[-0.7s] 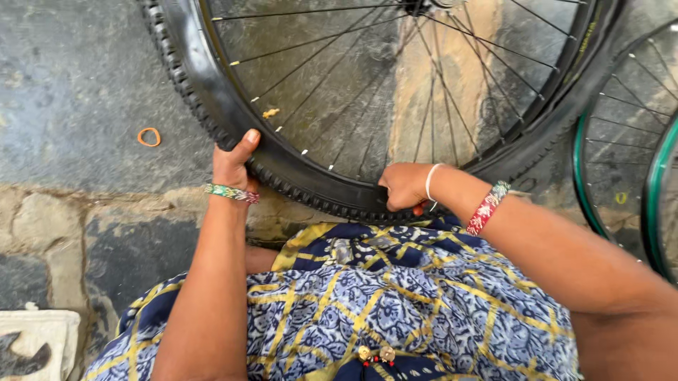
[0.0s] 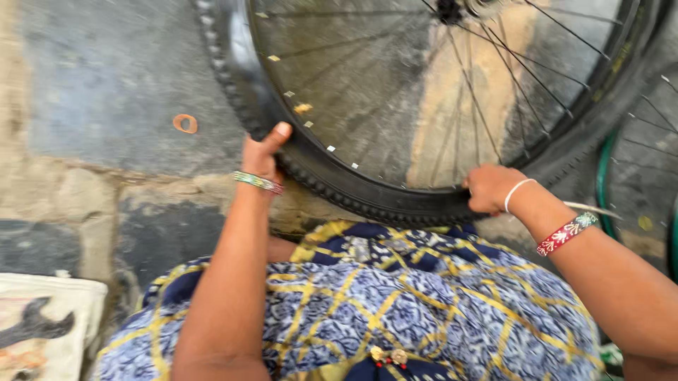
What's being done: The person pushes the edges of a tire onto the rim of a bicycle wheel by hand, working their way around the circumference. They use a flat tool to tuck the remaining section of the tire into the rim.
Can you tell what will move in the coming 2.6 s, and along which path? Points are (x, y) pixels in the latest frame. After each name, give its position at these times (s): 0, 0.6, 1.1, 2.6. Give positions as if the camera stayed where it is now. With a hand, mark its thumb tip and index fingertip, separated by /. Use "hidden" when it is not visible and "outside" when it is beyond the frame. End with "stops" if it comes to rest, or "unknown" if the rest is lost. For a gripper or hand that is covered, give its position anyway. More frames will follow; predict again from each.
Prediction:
flat screwdriver with reddish handle: (572, 205) (336, 195) (275, 212) (347, 86)
left hand: (285, 130)/(273, 112) (276, 131)/(264, 114) (272, 131)/(261, 114) (271, 132)/(260, 114)
right hand: (478, 201)/(467, 192) (428, 161)/(423, 157) (302, 223)/(297, 204) (365, 34)/(375, 29)

